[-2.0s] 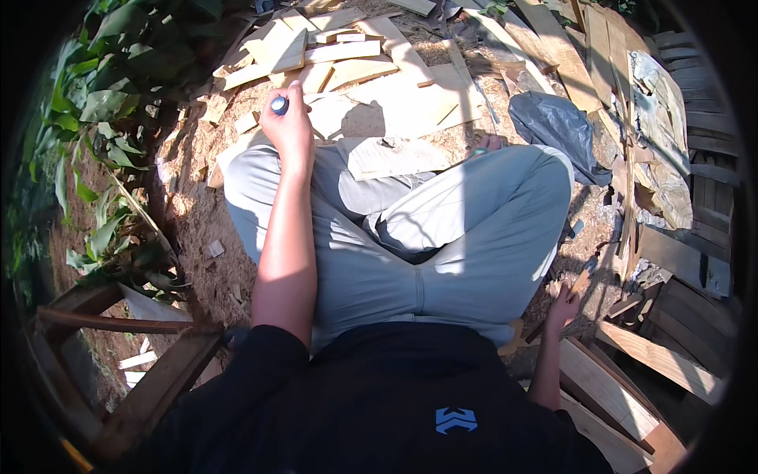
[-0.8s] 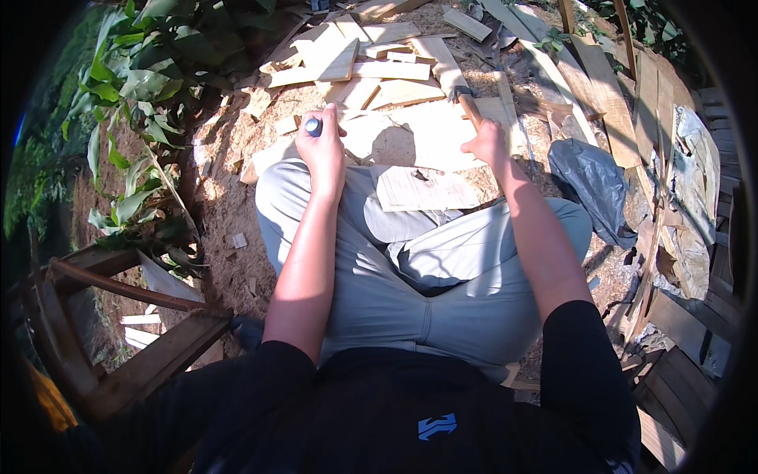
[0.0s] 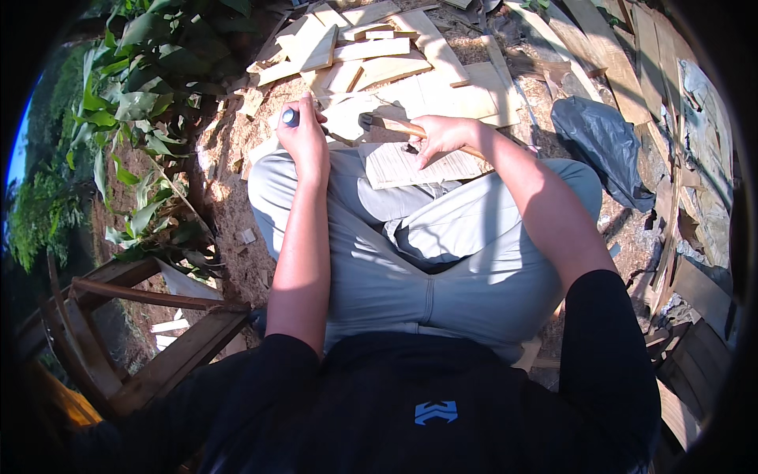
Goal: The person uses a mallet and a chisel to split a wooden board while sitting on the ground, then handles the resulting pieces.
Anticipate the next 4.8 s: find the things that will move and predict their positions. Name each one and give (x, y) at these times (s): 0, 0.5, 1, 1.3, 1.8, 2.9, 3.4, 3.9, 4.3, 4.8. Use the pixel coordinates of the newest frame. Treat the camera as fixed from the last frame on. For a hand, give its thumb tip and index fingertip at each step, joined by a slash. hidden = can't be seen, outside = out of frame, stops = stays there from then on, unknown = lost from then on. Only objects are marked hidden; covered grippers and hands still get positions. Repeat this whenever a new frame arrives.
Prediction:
blue-handled chisel: (290, 117) (293, 117) (295, 120) (298, 117) (308, 113) (365, 116) (365, 115) (361, 120) stops
claw hammer with wooden handle: (405, 128) (411, 110) (421, 77) (440, 68) (474, 69) hidden hidden (479, 115) stops
short flat pale wood piece: (417, 165) (428, 154) (450, 137) (466, 141) (472, 139) stops
wide cracked wooden board: (309, 44) (309, 44) (309, 44) (309, 44) (309, 44) (309, 44) (309, 44) (309, 44) (337, 28) (339, 35)
long thin wooden strip: (282, 71) (282, 71) (282, 71) (282, 71) (282, 71) (282, 71) (282, 71) (282, 71) (282, 41) (286, 7)
left hand: (306, 94)/(312, 112) (305, 95)/(313, 112) (307, 96)/(314, 115) (312, 95)/(318, 112) (322, 95)/(324, 110) (369, 110)/(362, 115) (371, 113)/(360, 111) (366, 115)/(360, 117) (366, 112)/(359, 121) (363, 107)/(359, 118)
right hand: (418, 167)/(412, 141) (424, 150)/(427, 126) (425, 115)/(430, 92) (445, 94)/(452, 76) (468, 80)/(478, 77) (325, 92)/(318, 98) (336, 98)/(329, 100) (336, 108)/(330, 97) (342, 67)/(332, 56) (358, 42)/(362, 29)

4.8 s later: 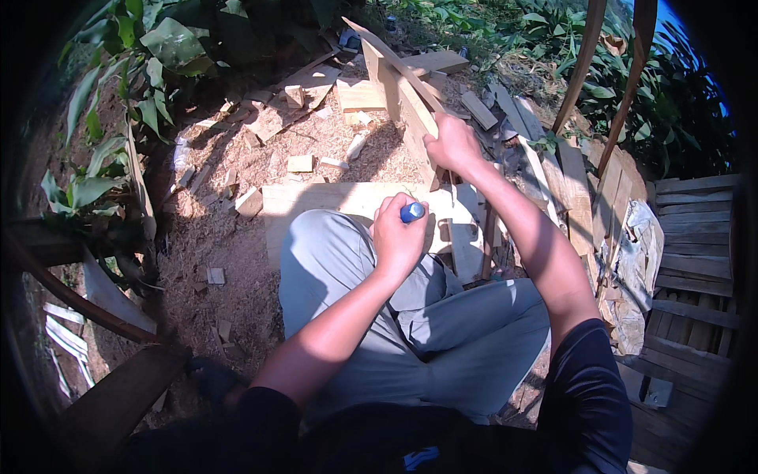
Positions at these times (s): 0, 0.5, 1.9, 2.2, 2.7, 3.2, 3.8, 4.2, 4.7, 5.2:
blue-handled chisel: (412, 212) (411, 210) (401, 200) (396, 202) (393, 198) (383, 191) (370, 187) (381, 149) (472, 160) (457, 146)
wide cracked wooden board: (403, 113) (417, 141) (449, 167) (452, 170) (457, 181) (455, 180) (485, 151) (473, 170) (511, 199) (498, 179)
long thin wooden strip: (394, 63) (415, 82) (419, 80) (419, 80) (419, 80) (419, 80) (419, 80) (419, 80) (419, 80) hidden
left hand: (426, 206)/(414, 212) (426, 206)/(413, 211) (421, 188)/(413, 206) (416, 190)/(407, 207) (413, 194)/(404, 204) (402, 186)/(394, 193) (382, 177)/(383, 180) (430, 143)/(403, 143) (513, 188)/(496, 157) (503, 165)/(489, 144)
right hand: (430, 136)/(436, 126) (484, 151)/(485, 154) (500, 186)/(520, 173) (498, 206)/(519, 197) (480, 192)/(496, 179) (460, 158)/(473, 140) (532, 176)/(539, 149) (512, 199)/(520, 175) (570, 200)/(577, 177) (574, 173)/(578, 152)

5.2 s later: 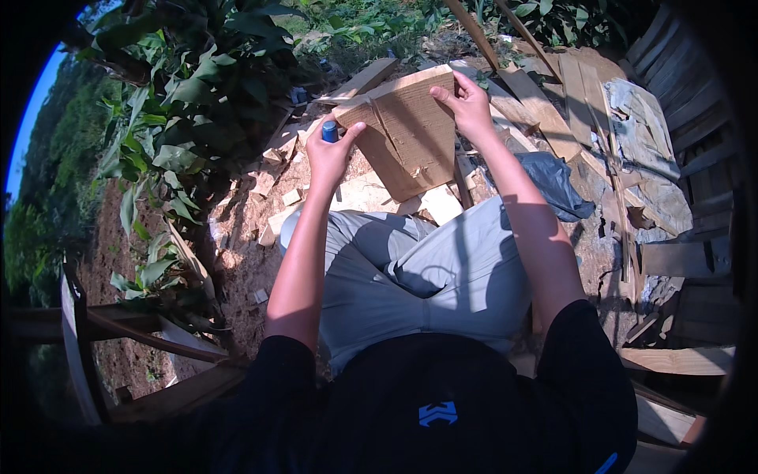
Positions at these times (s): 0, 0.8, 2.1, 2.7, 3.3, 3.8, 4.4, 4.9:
blue-handled chisel: (329, 132) (208, 108) (358, 98) (350, 88) (370, 113) (362, 107) (415, 140) (414, 149)
wide cracked wooden board: (403, 133) (371, 133) (395, 139) (389, 138) (403, 133) (400, 131) (386, 137) (384, 137)
left hand: (363, 123)/(354, 117) (221, 79)/(228, 100) (403, 105)/(384, 91) (383, 97)/(363, 89) (383, 112)/(375, 97) (383, 112)/(372, 91) (374, 100)/(375, 89) (376, 99)/(374, 88)
right hand: (430, 89)/(436, 72) (404, 86)/(406, 76) (410, 92)/(410, 79) (411, 92)/(412, 80) (470, 135)/(470, 131) (367, 127)/(379, 89) (391, 148)/(426, 124) (389, 153)/(425, 133)

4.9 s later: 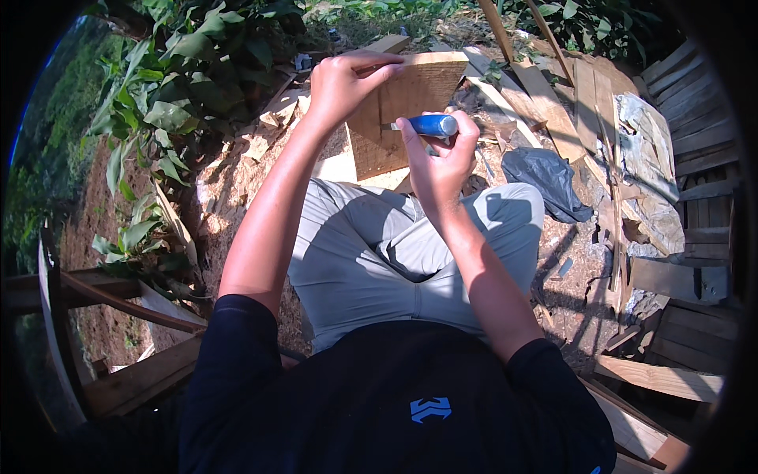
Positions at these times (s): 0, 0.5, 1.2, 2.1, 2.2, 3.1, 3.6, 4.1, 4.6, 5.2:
blue-handled chisel: (429, 126) (404, 73) (386, 64) (380, 67) (373, 70) (387, 66) (388, 68) (388, 71) stops
claw hammer with wooden handle: (469, 159) (469, 159) (469, 159) (474, 139) (487, 134) (490, 42) (481, 55) (462, 68) (460, 75) (456, 65)
wide cracked wooden board: (397, 110) (384, 121) (396, 122) (412, 103) (404, 107) (400, 115) (400, 118) (399, 119) stops
left hand: (393, 70)/(393, 59) (386, 61)/(386, 55) (398, 79)/(387, 66) (392, 77)/(388, 64) (384, 81)/(380, 66) (394, 82)/(389, 64) (390, 86)/(388, 65) (396, 86)/(391, 64) (394, 86)/(393, 63) (393, 92)/(390, 70)
right hand: (401, 127)/(443, 111) (385, 85)/(410, 62) (388, 84)/(401, 69) (465, 143)/(463, 151) (481, 137)/(474, 146) (517, 123)/(526, 74) (502, 135)/(511, 90) (499, 139)/(507, 93) (493, 144)/(501, 101) (498, 140)/(505, 93)

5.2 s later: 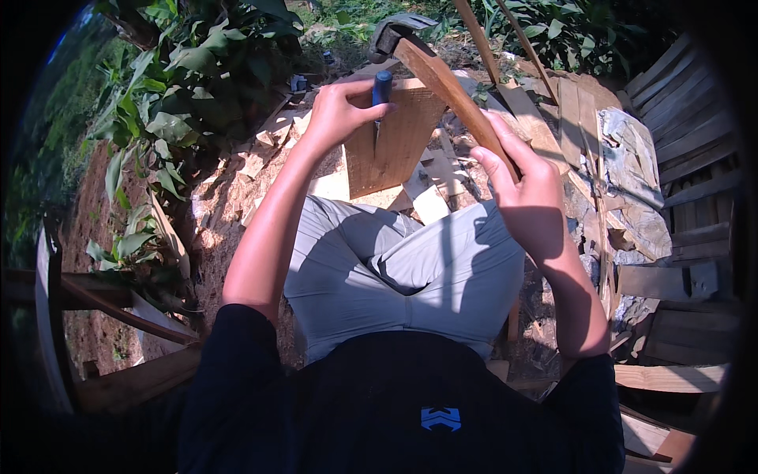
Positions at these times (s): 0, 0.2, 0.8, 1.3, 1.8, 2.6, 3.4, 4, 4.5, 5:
claw hammer with wooden handle: (445, 85) (445, 94) (451, 91) (453, 90) (445, 96) (446, 97) (454, 100) (492, 73) (491, 85) (463, 86)
right hand: (482, 151)/(488, 109) (478, 151)/(483, 112) (487, 151)/(494, 118) (488, 143)/(492, 113) (473, 152)/(481, 122) (479, 149)/(483, 114) (487, 154)/(495, 121) (498, 141)/(514, 110) (498, 139)/(514, 107) (484, 142)/(495, 112)

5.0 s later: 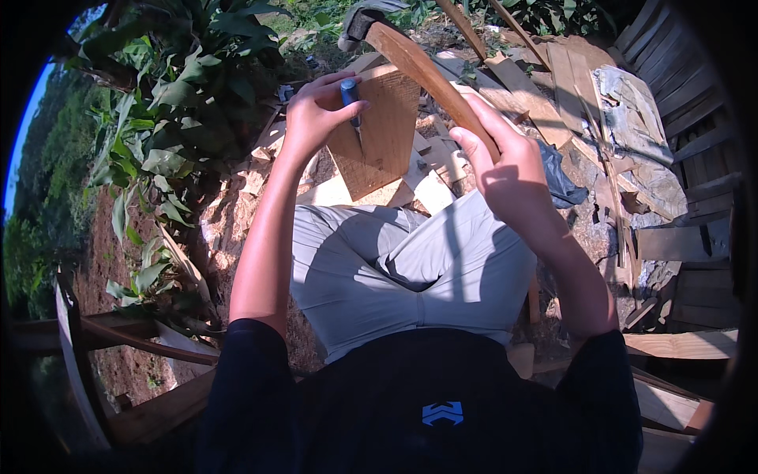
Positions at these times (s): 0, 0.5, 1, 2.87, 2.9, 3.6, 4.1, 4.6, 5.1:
blue-handled chisel: (351, 101) (348, 102) (355, 101) (382, 108) (384, 107) (386, 128) (383, 135) (378, 159) (398, 157)
claw hammer with wooden handle: (426, 73) (472, 132) (450, 146) (438, 154) (438, 154) (438, 154) (438, 154) (438, 154) hidden
wide cracked wooden board: (374, 133) (375, 125) (382, 121) (371, 143) (371, 144) (366, 142) (367, 137) (370, 141) (376, 150)
left hand: (364, 105)/(356, 82) (362, 99)/(353, 80) (366, 105)/(358, 81) (357, 116)/(355, 106) (358, 115)/(355, 106) (353, 114)/(352, 112) (353, 118)/(349, 112) (370, 124)/(361, 112) (382, 131)/(375, 112)
right hand: (459, 129)/(468, 94) (471, 150)/(472, 157) (449, 145)/(460, 137) (363, 98)/(374, 100) (364, 98)/(374, 101) (380, 116)/(381, 125) (382, 117)/(392, 122) (401, 150)/(414, 152) (421, 159)/(423, 161)

